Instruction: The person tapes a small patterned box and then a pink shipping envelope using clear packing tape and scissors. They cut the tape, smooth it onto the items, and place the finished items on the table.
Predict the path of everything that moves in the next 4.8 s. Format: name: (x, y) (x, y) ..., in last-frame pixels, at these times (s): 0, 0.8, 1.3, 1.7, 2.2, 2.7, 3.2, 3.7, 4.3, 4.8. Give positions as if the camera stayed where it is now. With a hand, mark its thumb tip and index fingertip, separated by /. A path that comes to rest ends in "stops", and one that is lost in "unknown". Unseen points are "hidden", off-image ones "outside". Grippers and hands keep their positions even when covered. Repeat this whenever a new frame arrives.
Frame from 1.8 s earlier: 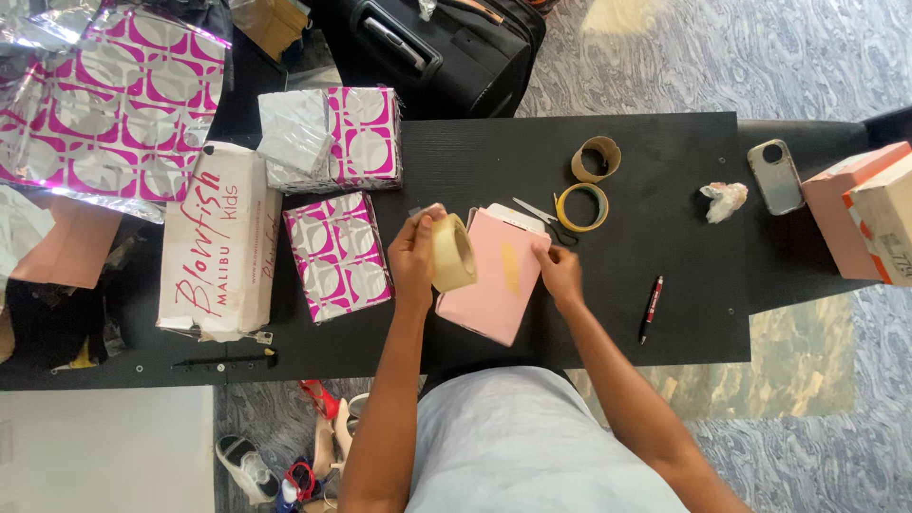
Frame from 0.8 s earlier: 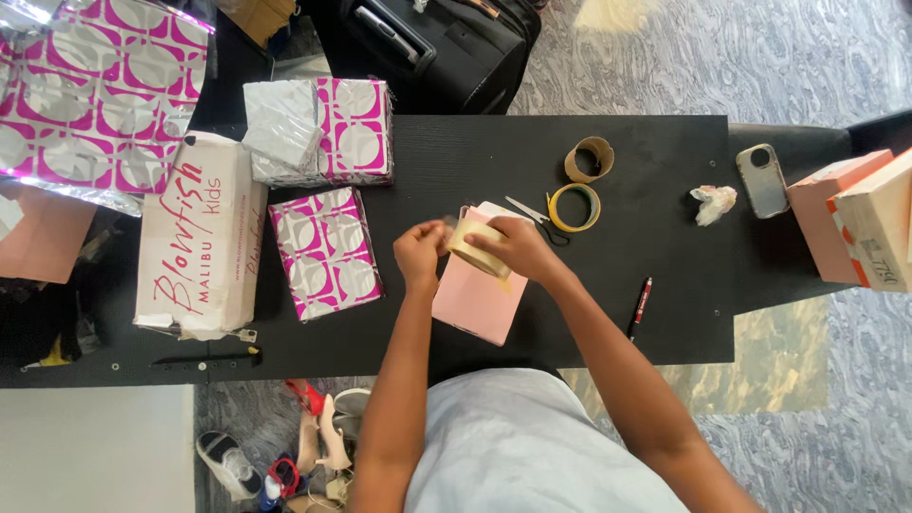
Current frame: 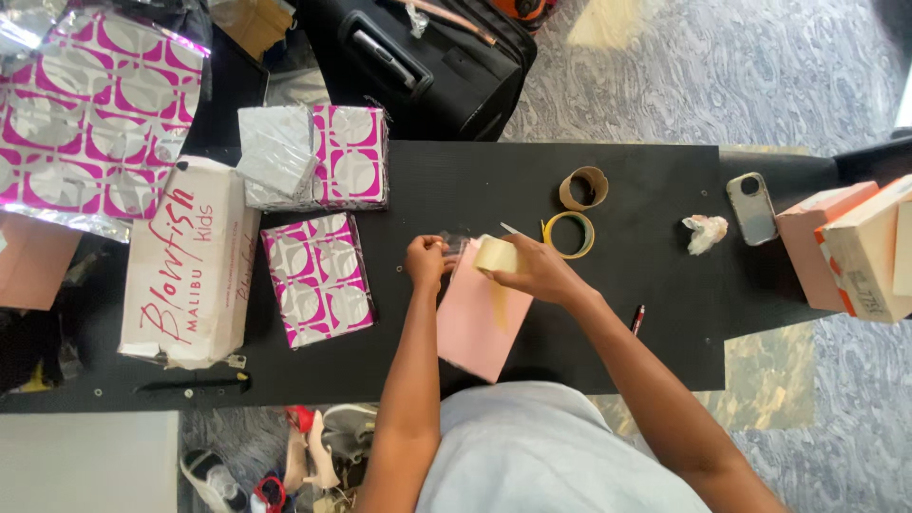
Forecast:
pink cardboard box: (482, 311) (503, 306) (495, 314) (503, 324) (492, 328) (485, 327) (478, 320) (478, 314) (489, 316) (489, 306)
clear packing tape roll: (497, 258) (514, 269) (520, 280) (515, 281) (530, 306) (532, 319) (531, 310) (535, 311) (546, 291) (549, 287)
yellowish tape scrap: (499, 305) (515, 315) (511, 322) (519, 333) (513, 343) (503, 334) (492, 320) (494, 311) (506, 302) (506, 302)
left hand: (438, 243)/(441, 239) (463, 262)/(459, 259) (462, 271)/(473, 274) (486, 259)/(487, 273) (480, 281)/(482, 281) (463, 282)/(464, 277) (452, 268)/(451, 262) (458, 259)/(453, 254) (489, 284)/(507, 258) (501, 332)/(505, 320)
right hand: (492, 276)/(506, 240) (506, 285)/(520, 256) (505, 291)/(522, 262) (508, 291)/(519, 263) (515, 310)/(532, 289) (516, 330)/(532, 305) (516, 326)/(535, 297) (518, 313)/(535, 282) (534, 305)/(547, 270) (535, 289)/(551, 258)

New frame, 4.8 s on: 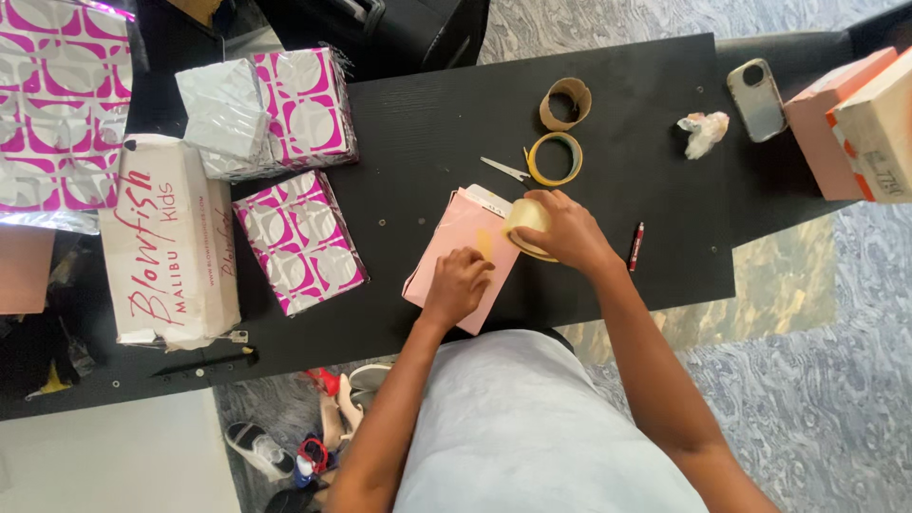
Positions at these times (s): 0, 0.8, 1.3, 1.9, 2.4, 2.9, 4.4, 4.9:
left hand: (489, 282)/(491, 270) (480, 287)/(477, 280) (482, 291)/(484, 275) (481, 276)/(483, 272) (484, 287)/(481, 281) (480, 278)/(482, 274) (481, 281)/(480, 273) (479, 253)/(481, 250)

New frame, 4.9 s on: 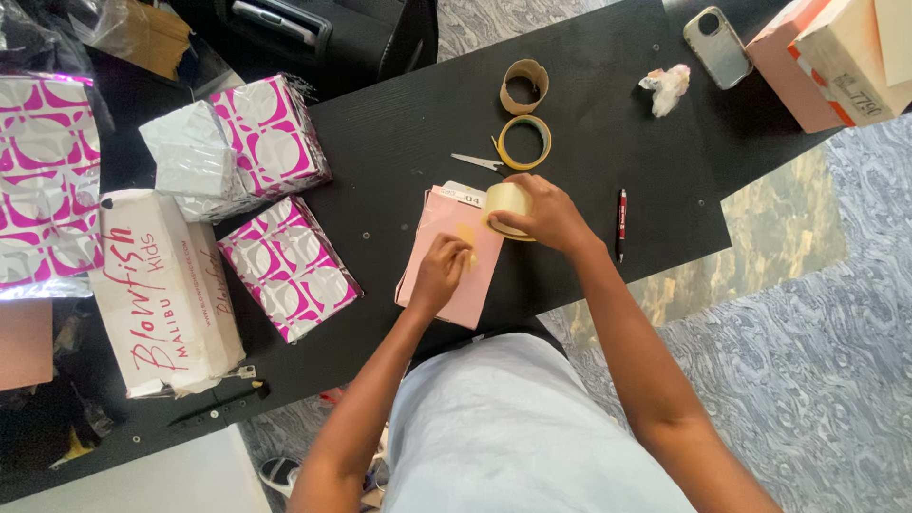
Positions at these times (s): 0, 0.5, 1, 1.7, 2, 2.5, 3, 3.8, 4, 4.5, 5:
left hand: (467, 252)/(469, 249) (471, 274)/(465, 265) (456, 260)/(460, 251) (460, 227)/(456, 228) (468, 252)/(463, 247) (464, 269)/(474, 257) (449, 244)/(455, 239) (472, 287)/(463, 284) (457, 250)/(450, 253) (464, 241)/(458, 231) (463, 243)/(456, 225)

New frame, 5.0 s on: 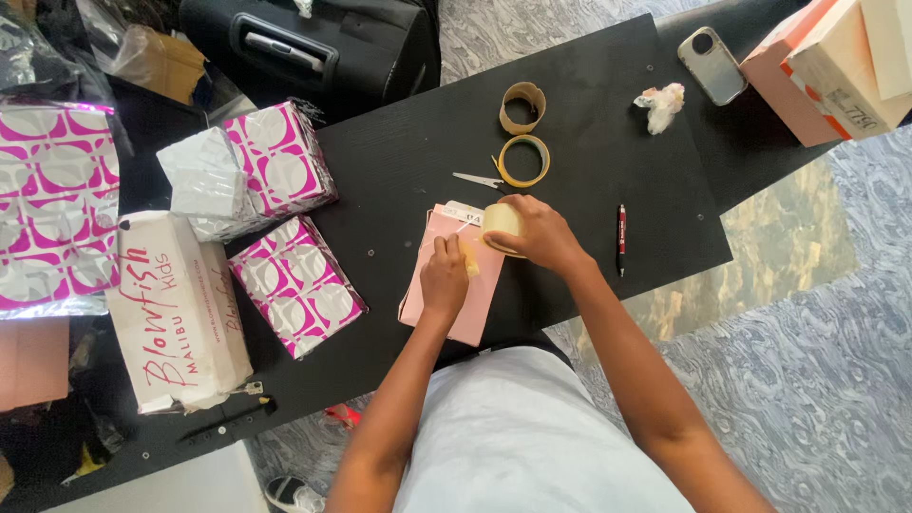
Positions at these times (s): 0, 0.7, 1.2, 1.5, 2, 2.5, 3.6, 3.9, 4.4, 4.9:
clear packing tape roll: (503, 228) (503, 227) (500, 227) (499, 228) (498, 228) (497, 231) (490, 236) stops
yellowish tape scrap: (470, 262) (473, 263) (471, 261) (470, 260) (468, 260) (469, 266) (472, 274) (473, 274) (466, 281) (441, 261)
left hand: (462, 257)/(454, 238) (465, 254)/(457, 238) (463, 254)/(455, 241) (459, 253)/(460, 244) (454, 252)/(454, 250) (452, 257)/(453, 252) (465, 264)/(462, 263) (465, 267)/(464, 269) (454, 273)/(453, 268) (422, 249)/(425, 247)
right hand: (486, 238)/(504, 204) (487, 241)/(504, 207) (485, 241)/(501, 206) (484, 243)/(501, 208) (482, 243)/(499, 209) (481, 246)/(498, 212) (472, 250)/(488, 217) stops

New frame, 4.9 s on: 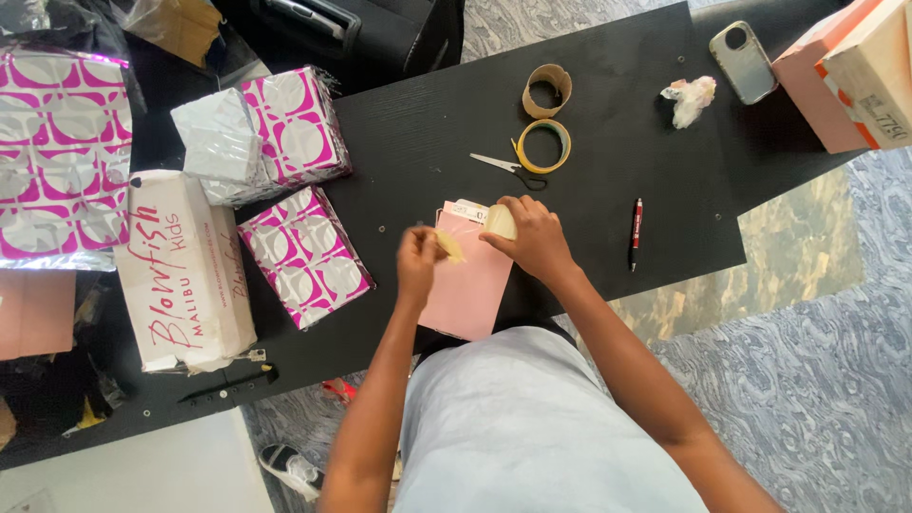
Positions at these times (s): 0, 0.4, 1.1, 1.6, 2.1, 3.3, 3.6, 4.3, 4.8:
pink cardboard box: (466, 274) (466, 274) (466, 274) (467, 274) (468, 269) (472, 260) (472, 255) (442, 238) (441, 229)
clear packing tape roll: (500, 224) (501, 225) (507, 231) (511, 241) (516, 252) (526, 276) (531, 277) (502, 253) (501, 248)
yellowish tape scrap: (450, 247) (401, 227) (379, 222) stops
left hand: (433, 233)/(436, 231) (392, 236)/(374, 201) (462, 251)/(426, 218) (478, 265)/(429, 228) (480, 263)/(433, 228) (475, 256)/(437, 218) (508, 314)/(480, 245) (464, 281)/(453, 217) (461, 271)/(450, 212)
right hand: (481, 239)/(500, 207) (481, 240)/(500, 208) (486, 245)/(506, 211) (494, 257)/(512, 215) (502, 268)/(519, 226) (510, 277)/(533, 251) (514, 274)/(533, 250) (485, 261)/(505, 227) (487, 257)/(509, 225)

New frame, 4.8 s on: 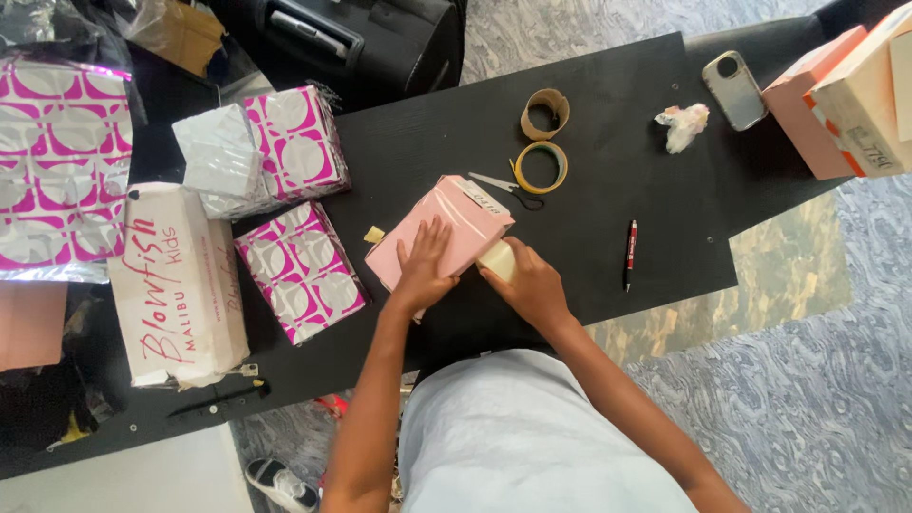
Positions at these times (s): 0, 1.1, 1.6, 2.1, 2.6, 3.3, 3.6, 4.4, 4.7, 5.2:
clear packing tape roll: (497, 262) (503, 274) (501, 270) (523, 276) (523, 276) (523, 276) (523, 276) (523, 276) (516, 273) (526, 283)
black-handled scissors: (509, 187) (509, 187) (509, 187) (518, 189) (515, 193) (549, 199) (537, 198) (542, 205) (547, 226) (555, 226)
left hand: (456, 284)/(447, 225) (451, 230)/(439, 195) (442, 216)/(416, 188) (474, 258)/(458, 239) (467, 256)/(458, 245) (542, 223)/(540, 221) (532, 229)/(529, 232) (480, 258)/(483, 267) (492, 255)/(488, 258) (498, 264)/(494, 269)
right hand: (484, 272)/(506, 241) (489, 296)/(512, 247) (487, 288)/(507, 246) (530, 209)/(527, 198) (525, 208)/(527, 197) (552, 216)/(531, 204) (548, 214)/(538, 206) (549, 213)/(549, 206) (556, 231)/(548, 228) (560, 224)/(555, 227)

